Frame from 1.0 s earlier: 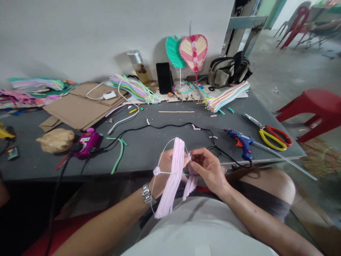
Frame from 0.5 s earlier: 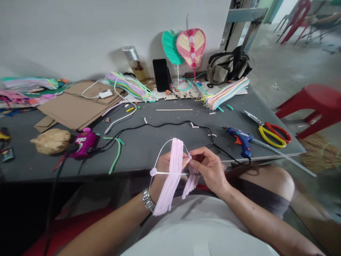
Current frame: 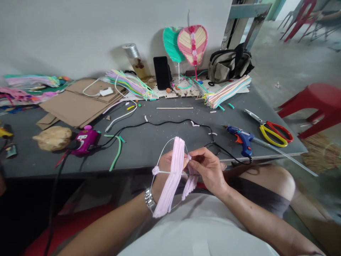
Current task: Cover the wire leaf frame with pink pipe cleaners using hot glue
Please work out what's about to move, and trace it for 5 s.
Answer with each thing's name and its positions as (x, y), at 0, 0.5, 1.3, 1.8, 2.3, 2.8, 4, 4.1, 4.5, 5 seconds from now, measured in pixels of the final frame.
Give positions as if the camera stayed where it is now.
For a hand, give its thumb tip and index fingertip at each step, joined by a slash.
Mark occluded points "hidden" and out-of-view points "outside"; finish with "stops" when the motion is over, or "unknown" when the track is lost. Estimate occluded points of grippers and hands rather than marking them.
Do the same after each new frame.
wire leaf frame with pink pipe cleaners: (175, 174) (173, 178) (170, 177) (173, 180) (173, 178) (173, 176) (200, 165) (204, 152) (191, 148) (192, 149)
left hand: (194, 158)/(187, 160) (187, 161)/(185, 164) (189, 156)/(179, 168) (190, 158)/(186, 164) (191, 158)/(186, 162) (192, 159)/(185, 161) (194, 157)/(188, 159) (191, 155)/(185, 160) (184, 155)/(179, 159) (182, 155)/(178, 159)
right hand: (189, 161)/(191, 157) (191, 164)/(186, 166) (189, 161)/(188, 164) (191, 160)/(192, 161) (190, 159)/(193, 161) (191, 159)/(194, 161) (192, 159)/(192, 160) (195, 160)/(192, 161) (220, 163)/(221, 159) (200, 161)/(194, 162)

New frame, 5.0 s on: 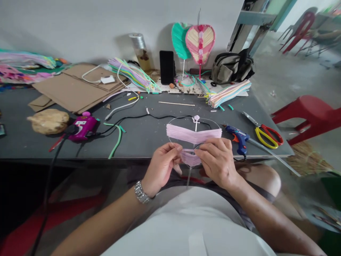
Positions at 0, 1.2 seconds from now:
left hand: (185, 146)/(180, 150) (197, 152)/(197, 156)
right hand: (200, 154)/(194, 155) (207, 156)/(199, 160)

